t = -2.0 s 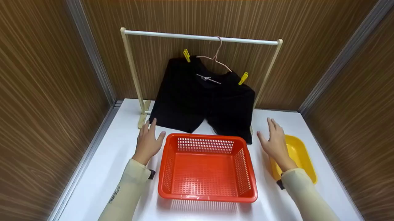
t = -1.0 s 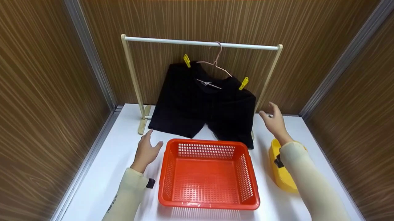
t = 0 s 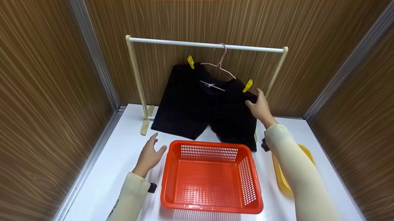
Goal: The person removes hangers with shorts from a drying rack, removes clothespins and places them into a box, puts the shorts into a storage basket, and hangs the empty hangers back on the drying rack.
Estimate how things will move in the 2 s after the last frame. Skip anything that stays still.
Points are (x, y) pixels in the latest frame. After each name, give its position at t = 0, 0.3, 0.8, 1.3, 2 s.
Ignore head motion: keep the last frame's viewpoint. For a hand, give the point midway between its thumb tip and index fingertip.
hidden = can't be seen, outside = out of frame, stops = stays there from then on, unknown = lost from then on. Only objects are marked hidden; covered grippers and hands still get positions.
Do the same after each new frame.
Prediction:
pink wire hanger: (218, 71) (217, 72) (217, 73) (220, 71) (227, 67)
yellow clothespin: (248, 86) (248, 87) (248, 89) (252, 89) (259, 87)
yellow clothespin: (191, 62) (191, 62) (191, 63) (196, 60) (199, 56)

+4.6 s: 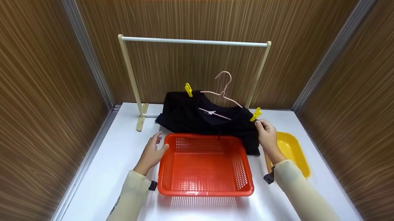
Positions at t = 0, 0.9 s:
pink wire hanger: (221, 99) (229, 92)
yellow clothespin: (256, 114) (266, 113)
yellow clothespin: (188, 90) (193, 78)
left hand: (168, 136) (170, 147)

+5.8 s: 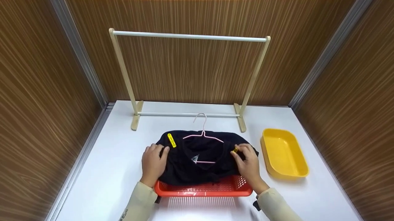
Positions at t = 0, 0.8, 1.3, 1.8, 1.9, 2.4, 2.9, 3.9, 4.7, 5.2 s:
right hand: (236, 147) (247, 148) (246, 141) stops

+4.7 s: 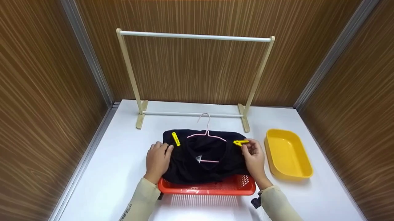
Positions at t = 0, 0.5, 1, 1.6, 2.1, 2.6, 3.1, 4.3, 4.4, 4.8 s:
yellow clothespin: (241, 142) (242, 143) (242, 142) (243, 142) (243, 143) (250, 145) (247, 142) (245, 140) (245, 139) (257, 135)
right hand: (247, 141) (248, 141) (247, 141) (249, 141) (249, 140) (254, 141) (252, 140) (250, 140) (250, 139) (264, 135)

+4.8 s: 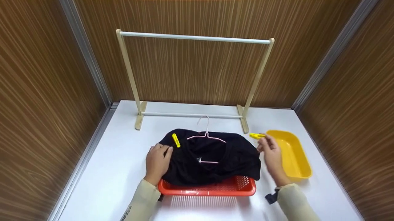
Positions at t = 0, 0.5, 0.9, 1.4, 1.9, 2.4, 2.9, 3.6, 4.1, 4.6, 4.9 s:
yellow clothespin: (257, 136) (278, 138) (288, 141) (291, 144) (289, 145) (288, 146) (286, 146) (284, 149) (282, 153) stops
right hand: (263, 136) (286, 135) (294, 136) (297, 139) (296, 139) (295, 139) (291, 139) (289, 143) (286, 148) stops

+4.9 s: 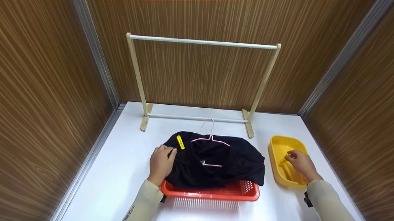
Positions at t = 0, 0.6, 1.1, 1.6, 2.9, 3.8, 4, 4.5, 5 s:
yellow clothespin: (284, 160) (284, 161) (291, 165) stops
right hand: (289, 154) (289, 155) (290, 153) (287, 139) (247, 154) stops

